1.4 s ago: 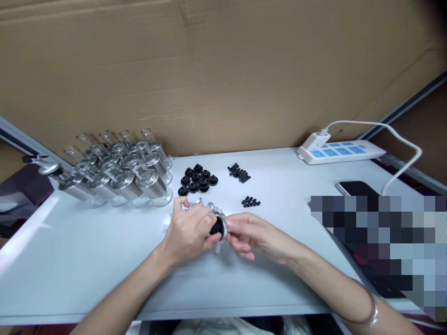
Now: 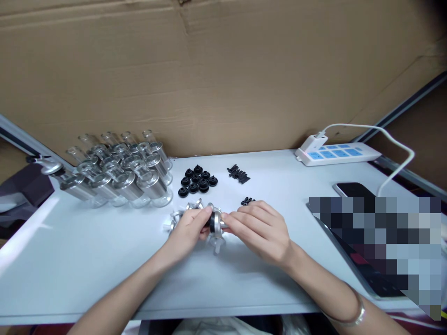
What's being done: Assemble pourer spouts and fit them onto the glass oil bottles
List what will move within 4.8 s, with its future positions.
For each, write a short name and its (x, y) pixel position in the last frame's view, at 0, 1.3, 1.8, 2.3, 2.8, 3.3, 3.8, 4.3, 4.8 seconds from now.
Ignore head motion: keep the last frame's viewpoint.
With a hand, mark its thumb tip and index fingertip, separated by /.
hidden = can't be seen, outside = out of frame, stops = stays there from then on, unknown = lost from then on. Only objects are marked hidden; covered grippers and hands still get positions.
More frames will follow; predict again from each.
black ribbed stopper: (212, 221) (207, 201) (193, 185) (183, 192) stops
silver metal pourer spout: (219, 222) (233, 204) (236, 197) (228, 200) (222, 215) (222, 220) stops
steel-sleeved glass oil bottle: (77, 187) (77, 187) (77, 187) (77, 187) (77, 187) (77, 187) (77, 187) (80, 201) (86, 293)
silver metal pourer spout: (50, 167) (50, 167) (50, 167) (50, 167) (50, 167) (50, 167) (50, 167) (42, 181) (26, 291)
black flip lever: (34, 159) (34, 159) (34, 159) (34, 159) (34, 159) (34, 159) (34, 159) (33, 173) outside
left hand: (216, 204)/(202, 228) (202, 205)/(207, 198) (188, 181)/(198, 177) (186, 189)/(195, 177) (197, 207)/(204, 205) (193, 207)/(201, 208) (36, 173)/(7, 171) (66, 172)/(47, 176) (73, 269)/(59, 258)
right hand: (228, 227)/(220, 221) (236, 197)/(243, 211) (241, 191)/(243, 204) (234, 202)/(231, 203) (227, 218)/(225, 221) (228, 220)/(229, 224) (227, 217)/(230, 225) (230, 208)/(233, 217) (239, 199)/(240, 207)

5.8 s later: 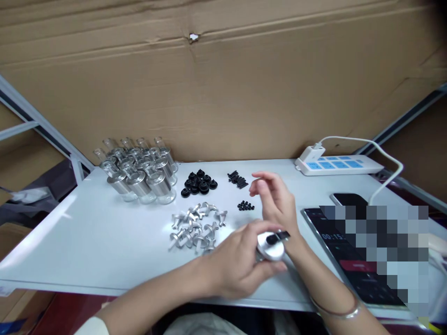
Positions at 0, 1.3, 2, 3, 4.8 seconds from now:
steel-sleeved glass oil bottle: (257, 253) (244, 232) (243, 233) (243, 233) (78, 178)
silver metal pourer spout: (270, 246) (250, 211) (250, 212) (253, 214) (256, 185)
black flip lever: (279, 237) (253, 205) (255, 205) (257, 205) (257, 173)
left hand: (289, 266)/(285, 228) (261, 228)/(257, 207) (262, 229)/(255, 208) (259, 234)/(254, 228) (12, 150)/(30, 152)
right hand: (258, 182)/(250, 179) (261, 219)/(244, 190) (260, 207)/(247, 202) (265, 208)/(248, 209) (256, 178)/(253, 183)

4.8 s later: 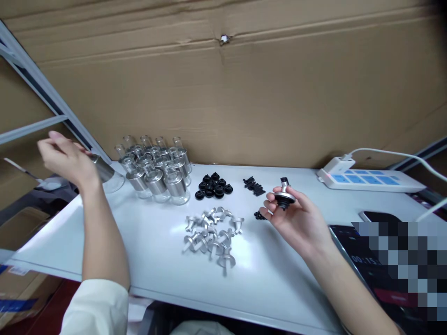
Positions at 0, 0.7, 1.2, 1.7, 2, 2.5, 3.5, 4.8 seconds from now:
steel-sleeved glass oil bottle: (103, 171) (119, 176) stops
silver metal pourer spout: (284, 195) (285, 196) (274, 198) (240, 212) (237, 217) (236, 238) (249, 259) (232, 231)
black ribbed stopper: (284, 203) (284, 205) (270, 206) (248, 219) (235, 227) (231, 247) (241, 266) hidden
black flip lever: (284, 181) (284, 182) (280, 186) (244, 198) (243, 206) (245, 227) (253, 236) (261, 201)
left hand: (46, 140)/(62, 143) (99, 155)/(103, 157) (234, 196)/(223, 178) (244, 219)/(238, 211) (234, 218)/(240, 217) (256, 262)/(235, 243) (267, 282)/(248, 268) (246, 240)/(233, 234)
right hand: (284, 187)/(279, 192) (285, 189)/(283, 192) (276, 191)/(266, 191) (239, 204)/(242, 215) (238, 219)/(236, 205) (239, 245)/(232, 217) (266, 240)/(263, 247) (274, 202)/(260, 200)

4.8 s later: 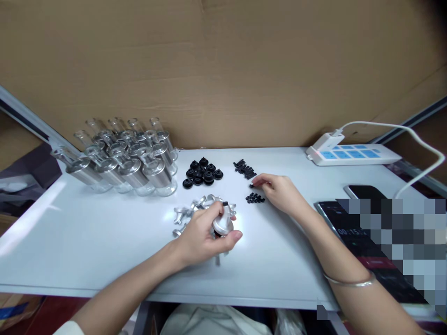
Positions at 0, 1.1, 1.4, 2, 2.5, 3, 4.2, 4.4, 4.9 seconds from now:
small black spout tip: (226, 204) (234, 205) (235, 208) (245, 187) (248, 205) (257, 225) (264, 195) (263, 200) (262, 204)
left hand: (239, 232)/(225, 226) (230, 215)/(225, 222) (229, 217)/(224, 226) (220, 219)/(228, 216) (224, 220)/(229, 221) stops
right hand: (265, 184)/(250, 184) (235, 206)/(229, 207) (236, 208)/(229, 217) (246, 183)/(244, 196) (251, 202)/(246, 206) (256, 210)/(250, 214) (265, 197)/(263, 197) (264, 185)/(261, 187) (268, 206)/(265, 209)

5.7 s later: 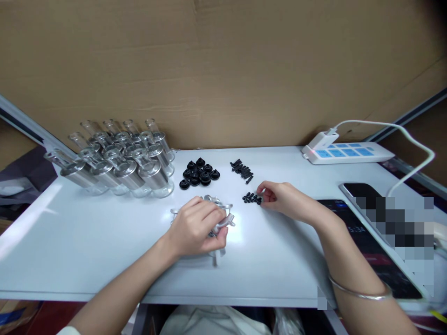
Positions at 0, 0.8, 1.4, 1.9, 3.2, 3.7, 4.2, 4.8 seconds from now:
silver metal pourer spout: (223, 223) (222, 223) (221, 223) (218, 219) (234, 223) (227, 227) (223, 220) (224, 217)
black ribbed stopper: hidden hidden hidden (212, 222) (227, 223) (222, 226) (218, 221) (219, 217)
left hand: (223, 223)/(225, 225) (222, 223)/(223, 223) (223, 221)/(223, 221) (235, 234)/(224, 209) (231, 227)/(224, 222) (228, 232)/(212, 231) (218, 215)/(205, 228) (212, 204)/(203, 221)
right hand: (266, 203)/(258, 198) (260, 203)/(249, 196) (253, 198)/(251, 190) (222, 225)/(220, 216) (231, 216)/(243, 230) (227, 225)/(232, 239) (222, 221)/(222, 235) (231, 221)/(223, 217)

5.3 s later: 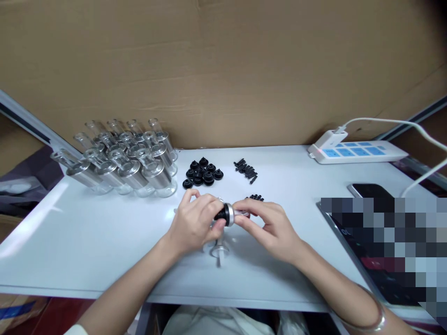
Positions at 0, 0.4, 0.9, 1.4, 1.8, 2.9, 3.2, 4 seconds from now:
left hand: (223, 216)/(223, 210) (225, 225)/(222, 220) (219, 215)/(216, 219) (224, 216)/(223, 214) (224, 219)/(222, 207) (217, 202)/(213, 222) (221, 212)/(217, 212) (227, 223)/(220, 212)
right hand: (233, 215)/(231, 216) (231, 225)/(241, 240) (229, 222)/(236, 234) (232, 222)/(233, 228) (230, 213)/(235, 230) (236, 216)/(227, 213) (233, 214)/(229, 213) (232, 209)/(241, 233)

